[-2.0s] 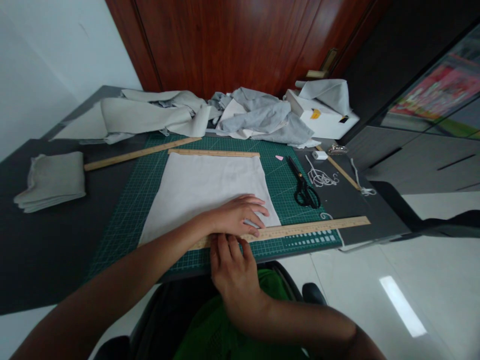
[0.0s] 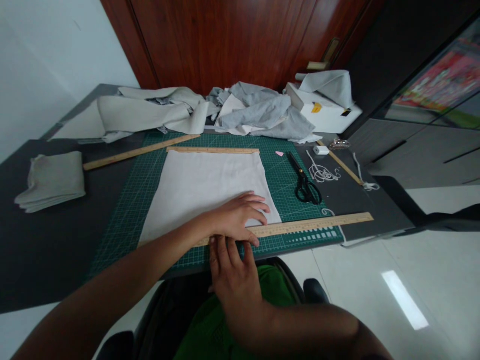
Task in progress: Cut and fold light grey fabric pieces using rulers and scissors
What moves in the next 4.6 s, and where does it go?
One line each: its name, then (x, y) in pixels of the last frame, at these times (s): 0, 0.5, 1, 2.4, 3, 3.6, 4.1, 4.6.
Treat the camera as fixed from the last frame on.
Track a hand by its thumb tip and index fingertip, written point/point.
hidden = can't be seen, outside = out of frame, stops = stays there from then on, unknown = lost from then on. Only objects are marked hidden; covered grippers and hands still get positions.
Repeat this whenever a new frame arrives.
long wide wooden ruler: (261, 231) (262, 231) (262, 231) (266, 232) (264, 246) (245, 247) stops
left hand: (258, 246)/(266, 228) (257, 244)/(266, 229) (258, 244)/(265, 229) (262, 239)/(266, 231) (249, 216)/(253, 216) (213, 236)/(212, 232) (208, 236)/(208, 238) unknown
right hand: (213, 265)/(211, 238) (215, 262)/(211, 238) (216, 264)/(211, 238) (214, 262)/(210, 241) (225, 283)/(213, 254) (222, 277)/(210, 259) outside/(156, 347) (59, 331)/(63, 296)

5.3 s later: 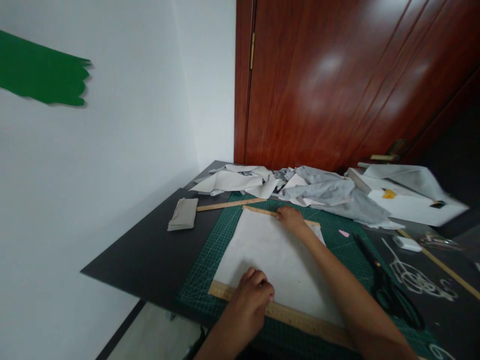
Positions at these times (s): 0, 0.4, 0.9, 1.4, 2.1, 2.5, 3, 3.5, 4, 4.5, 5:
short wooden ruler: (278, 215) (282, 211) (279, 234) (280, 232) (279, 231) (277, 230) (278, 230) (278, 229) (279, 231) (279, 233) (278, 235)
left hand: (266, 297)/(271, 306) (265, 298)/(272, 308) (266, 298)/(272, 309) (266, 299)/(273, 308) (269, 275)/(263, 278) (247, 208)/(245, 207) (248, 209)/(247, 207) (246, 215)/(241, 218) (244, 217)/(237, 218) (245, 218)/(238, 220) (243, 223)/(241, 223)
right hand: (279, 216)/(279, 215) (282, 214)/(278, 213) (272, 235)/(270, 235) (270, 231)/(266, 230) (271, 228)/(267, 229) (270, 228)/(266, 230) (272, 229)/(269, 231) (272, 230)/(269, 231) (272, 230)/(270, 227) (273, 233)/(271, 232) (272, 235)/(270, 233)

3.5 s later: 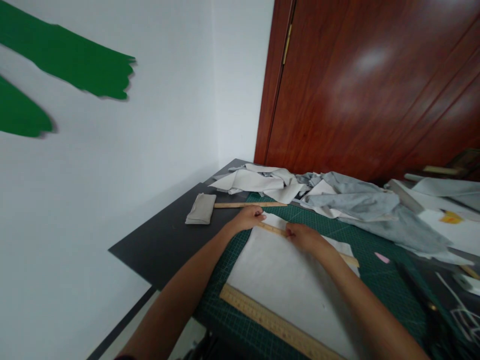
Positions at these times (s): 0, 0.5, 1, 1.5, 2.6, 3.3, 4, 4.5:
short wooden ruler: (299, 238) (299, 240) (300, 243) (298, 245) (292, 251) (293, 252) (287, 252) (286, 246)
left hand: (264, 217)/(258, 220) (261, 219)/(254, 219) (262, 220)/(255, 222) (259, 225)/(257, 225) (260, 234)/(251, 234) (259, 235)/(252, 236) (253, 242)/(255, 232) (263, 229)/(260, 214)
right hand: (291, 237)/(288, 239) (291, 237)/(289, 235) (292, 242)/(290, 240) (291, 243)/(288, 241) (287, 254)/(285, 251) (289, 254)/(285, 251) (282, 254)/(280, 253) (280, 247)/(280, 245)

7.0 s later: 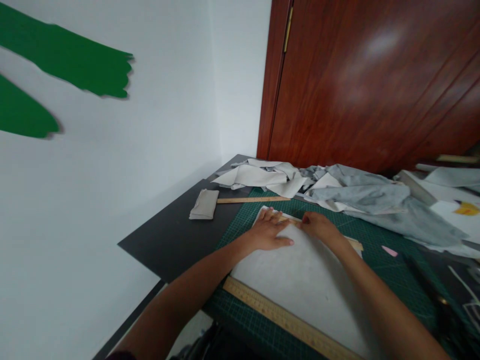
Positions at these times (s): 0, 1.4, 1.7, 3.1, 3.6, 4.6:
right hand: (298, 223)/(302, 226) (325, 231)/(322, 229) (351, 233)/(350, 232) (349, 243)/(359, 244) (342, 241)/(356, 243) (343, 233)/(353, 230)

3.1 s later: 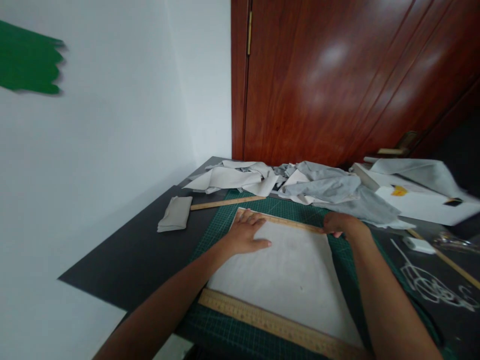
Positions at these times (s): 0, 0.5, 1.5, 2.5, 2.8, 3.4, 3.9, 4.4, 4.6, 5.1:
long wide wooden ruler: (319, 342) (319, 342) (319, 342) (309, 346) (313, 355) outside (324, 359) stops
right hand: (319, 234)/(327, 233) (313, 233)/(324, 233) (313, 225)/(322, 222) (254, 307)/(251, 311) (256, 311)/(252, 314) (271, 333)/(248, 315) (273, 335)/(246, 315) (273, 338)/(245, 319) (273, 339)/(244, 318) (272, 334)/(246, 316)

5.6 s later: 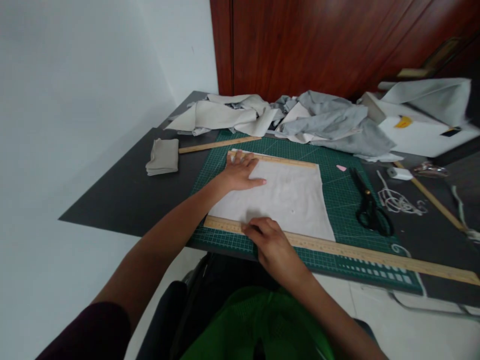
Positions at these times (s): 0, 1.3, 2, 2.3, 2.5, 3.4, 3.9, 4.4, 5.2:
left hand: (266, 182)/(259, 160) (265, 180)/(257, 158) (258, 175)/(256, 157) (232, 142)/(234, 143) (212, 127)/(216, 136) (271, 188)/(266, 186) (270, 200)/(279, 179) stops
right hand: (261, 240)/(239, 230) (253, 239)/(245, 223) (265, 240)/(250, 235) (267, 244)/(249, 234) (267, 244)/(249, 235) (265, 242)/(249, 237) (270, 240)/(246, 234) (270, 241)/(248, 231) (301, 238)/(291, 243)

